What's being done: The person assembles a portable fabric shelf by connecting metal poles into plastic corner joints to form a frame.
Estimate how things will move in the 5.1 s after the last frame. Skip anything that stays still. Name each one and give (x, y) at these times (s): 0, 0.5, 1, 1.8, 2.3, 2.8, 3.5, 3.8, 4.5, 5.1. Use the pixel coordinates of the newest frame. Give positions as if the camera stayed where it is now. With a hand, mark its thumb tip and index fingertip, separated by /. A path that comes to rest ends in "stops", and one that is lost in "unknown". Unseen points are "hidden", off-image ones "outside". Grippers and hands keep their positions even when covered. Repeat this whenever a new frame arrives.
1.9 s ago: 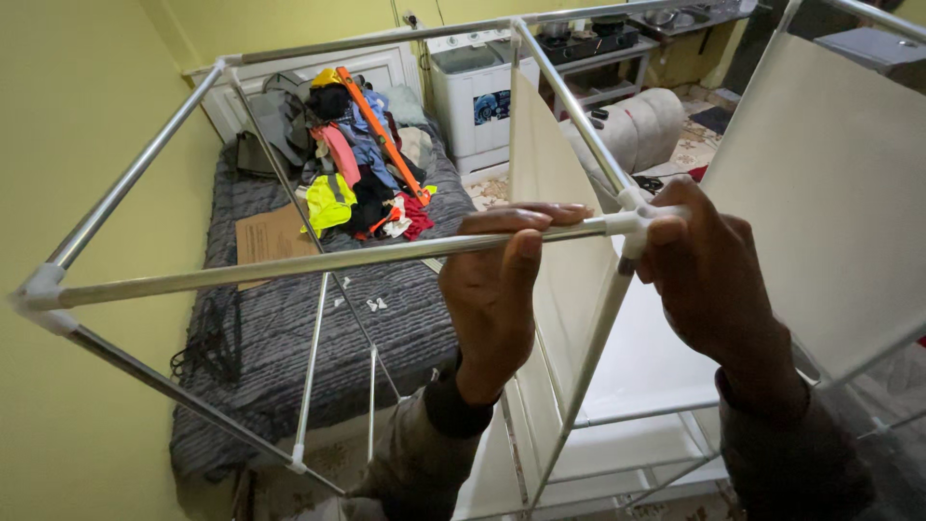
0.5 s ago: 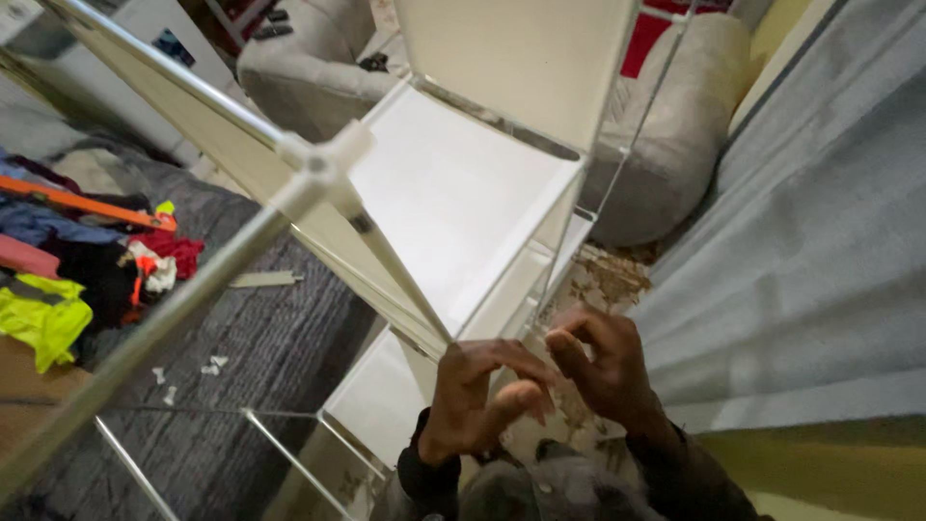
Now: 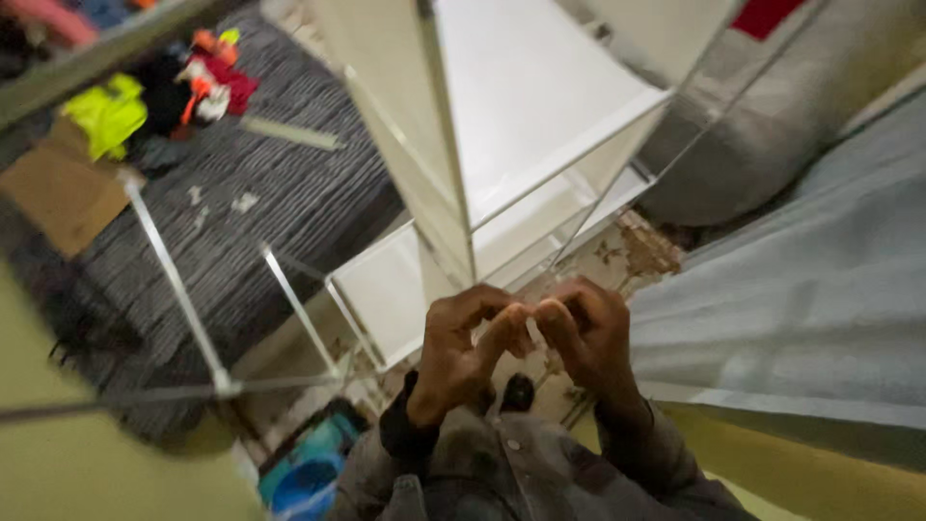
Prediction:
left hand: (517, 312)/(527, 312) outside outside outside outside outside outside outside outside outside
right hand: (547, 306)/(546, 316) outside/(361, 520) outside outside outside outside outside outside outside outside

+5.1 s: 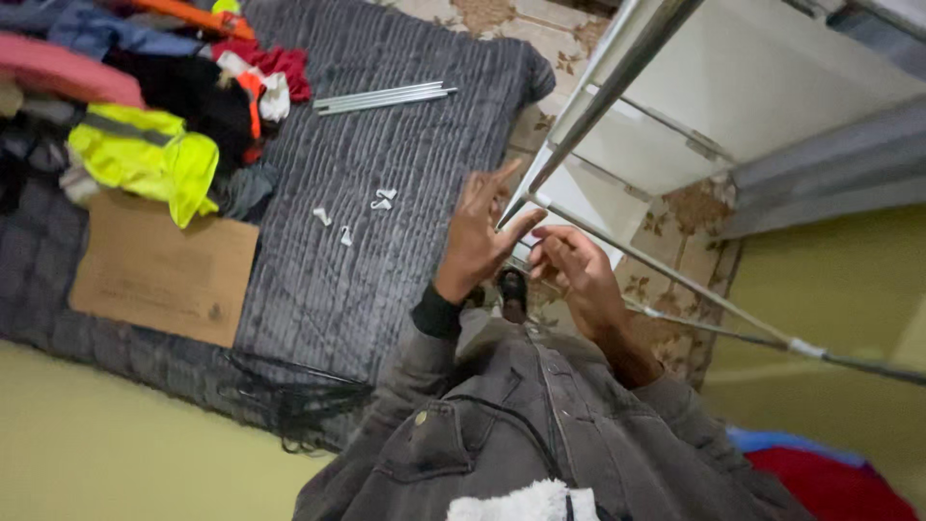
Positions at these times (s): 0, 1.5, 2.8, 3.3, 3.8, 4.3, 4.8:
left hand: (535, 210)/(513, 160) (817, 389)/(834, 369) (453, 277)/(459, 271) (405, 226)/(414, 221) (327, 181)/(338, 177) (330, 138)/(340, 138) (403, 45)/(413, 50)
right hand: (553, 240)/(535, 236) (907, 401)/(884, 396) (476, 361)/(479, 370) (455, 332)/(466, 346) (433, 280)/(455, 291) (407, 129)/(413, 137) (444, 80)/(443, 87)

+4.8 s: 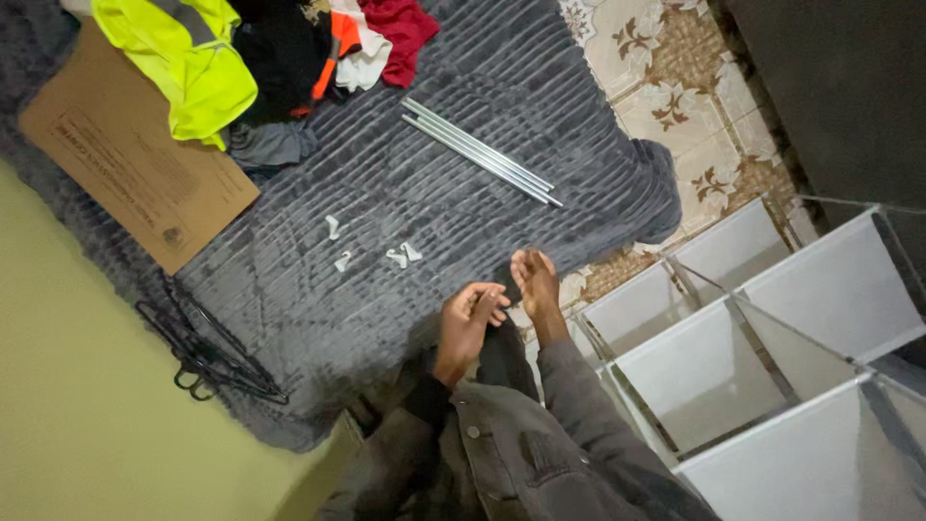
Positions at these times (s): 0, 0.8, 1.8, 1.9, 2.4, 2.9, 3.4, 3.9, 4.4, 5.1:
silver metal pole: (482, 161) (489, 167) (440, 243) (432, 241) (340, 325) (434, 432) (432, 479) (426, 489) (404, 435) (528, 344)
left hand: (490, 290)/(500, 289) (500, 265)/(508, 269) (470, 292)/(480, 283) (452, 313)/(466, 307) (295, 390)/(332, 383) outside/(378, 496) outside outside outside (550, 440)/(556, 425)
right hand: (534, 247)/(529, 247) (549, 196)/(547, 202) (546, 259)/(539, 260) (540, 273)/(533, 273) (368, 404)/(361, 383) outside outside outside outside (545, 513)/(555, 495)

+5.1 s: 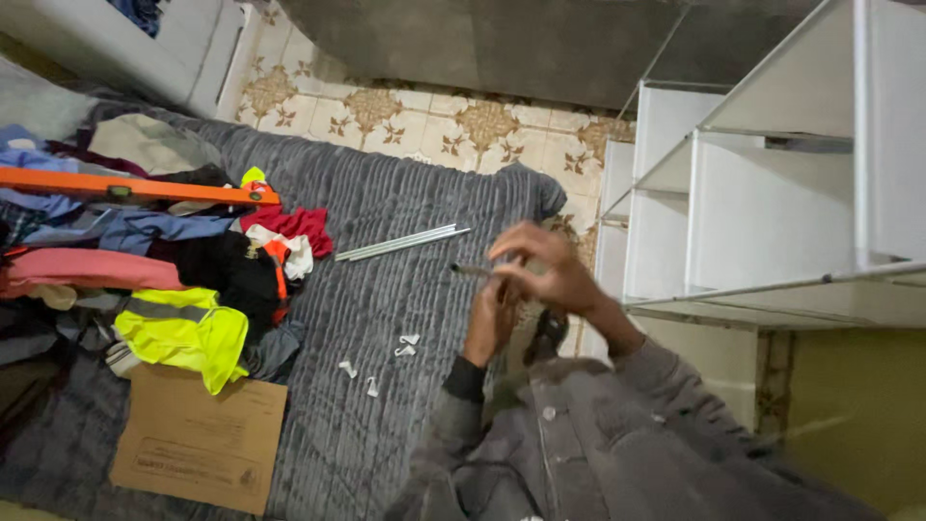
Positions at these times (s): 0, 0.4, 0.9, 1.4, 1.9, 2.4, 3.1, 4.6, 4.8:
silver metal pole: (489, 274) (570, 134) (571, 31) outside outside outside outside outside outside
left hand: (520, 282)/(522, 278) (589, 123)/(593, 124) (575, 12)/(592, 22) outside outside outside outside outside outside
right hand: (494, 267)/(492, 256) (643, 109)/(637, 138) (639, 11)/(619, 32) outside outside outside outside outside outside

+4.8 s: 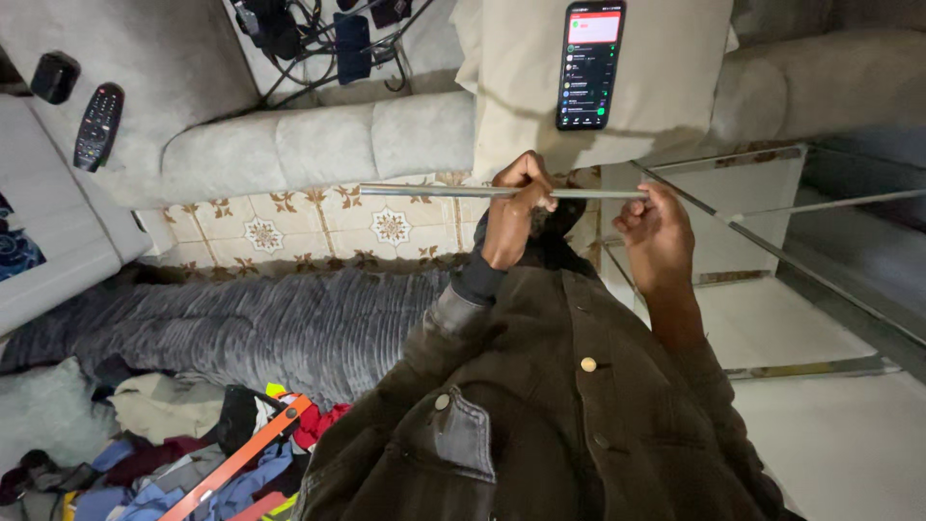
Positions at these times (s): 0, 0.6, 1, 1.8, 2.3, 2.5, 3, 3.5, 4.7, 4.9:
silver metal pole: (503, 192) (542, 149) (547, 165) (576, 133) (577, 101) (630, 72) (822, 156) (783, 276) (570, 519) outside
left hand: (544, 189)/(540, 193) (561, 152)/(563, 149) (602, 173)/(607, 177) (603, 121)/(618, 145) (619, 112)/(611, 131) (677, 100)/(649, 128) (841, 180)/(819, 187) (810, 275)/(786, 277) (609, 513)/(605, 493) (601, 504)/(593, 487)
right hand: (659, 191)/(648, 190) (672, 181)/(662, 185) (677, 177)/(663, 177) (681, 169)/(671, 169) (709, 158)/(693, 163) (737, 168)/(717, 173) (808, 301)/(792, 287) (771, 386)/(754, 382) (569, 501)/(563, 489) (553, 512)/(554, 501)

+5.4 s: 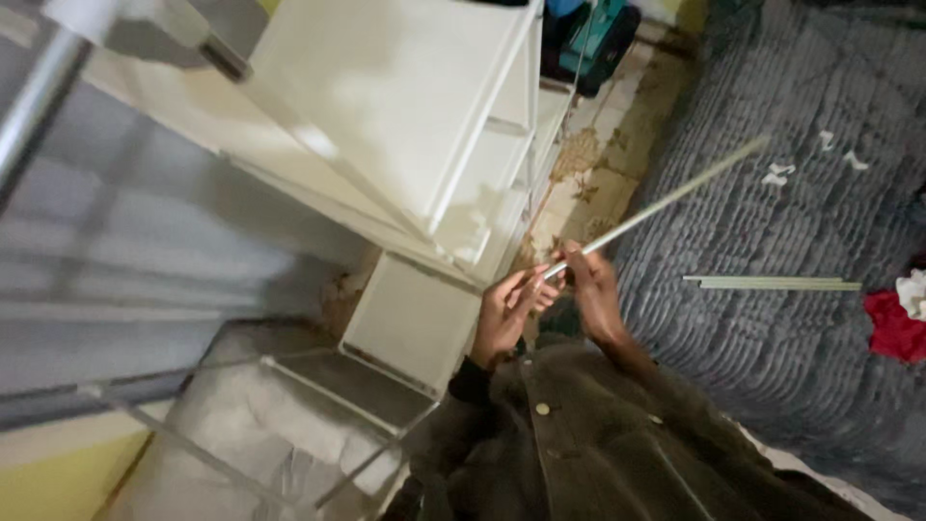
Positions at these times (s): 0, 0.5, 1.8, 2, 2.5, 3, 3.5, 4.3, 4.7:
silver metal pole: (637, 219) (606, 24) hidden hidden outside outside outside outside outside
left hand: (540, 282)/(548, 266) (528, 129)/(530, 113) outside outside outside outside outside outside outside
right hand: (573, 250)/(556, 262) (555, 134)/(544, 138) outside outside outside outside outside outside outside

